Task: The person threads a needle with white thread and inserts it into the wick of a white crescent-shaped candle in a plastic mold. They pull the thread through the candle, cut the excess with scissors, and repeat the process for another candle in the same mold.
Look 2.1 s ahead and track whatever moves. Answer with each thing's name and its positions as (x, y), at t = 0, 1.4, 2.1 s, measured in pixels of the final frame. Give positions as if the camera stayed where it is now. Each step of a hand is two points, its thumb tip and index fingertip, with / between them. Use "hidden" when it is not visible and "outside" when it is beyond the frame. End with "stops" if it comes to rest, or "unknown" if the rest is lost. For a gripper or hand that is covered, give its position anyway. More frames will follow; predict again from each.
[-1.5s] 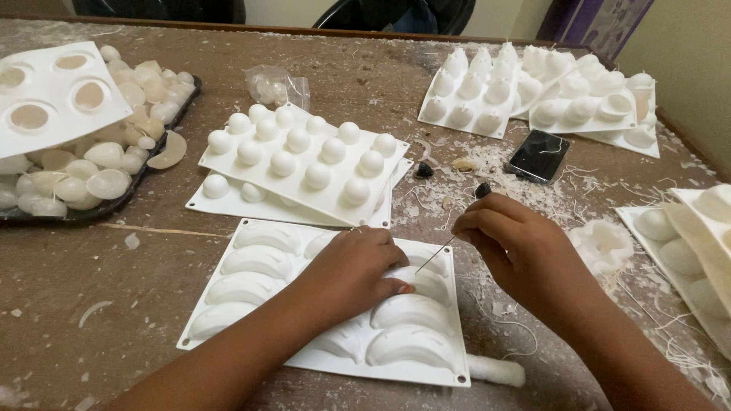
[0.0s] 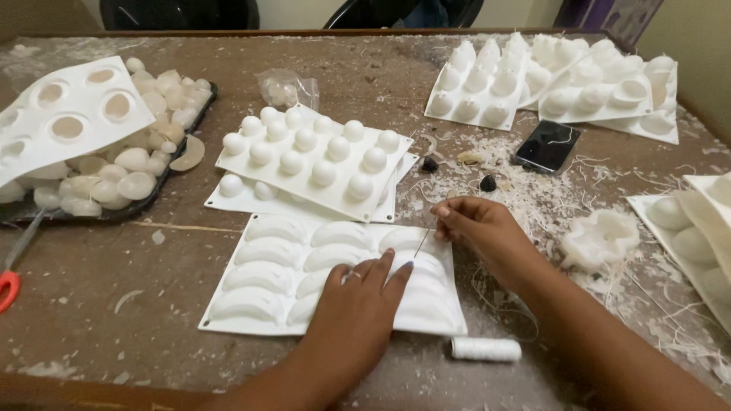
white mold with crescent-shaped cavities: (331, 277) (316, 227) (318, 229)
left hand: (377, 304)/(397, 268) (362, 194)/(364, 190) (359, 197)/(363, 191)
right hand: (443, 207)/(436, 213) (407, 259)/(391, 246) (423, 323)/(406, 306)

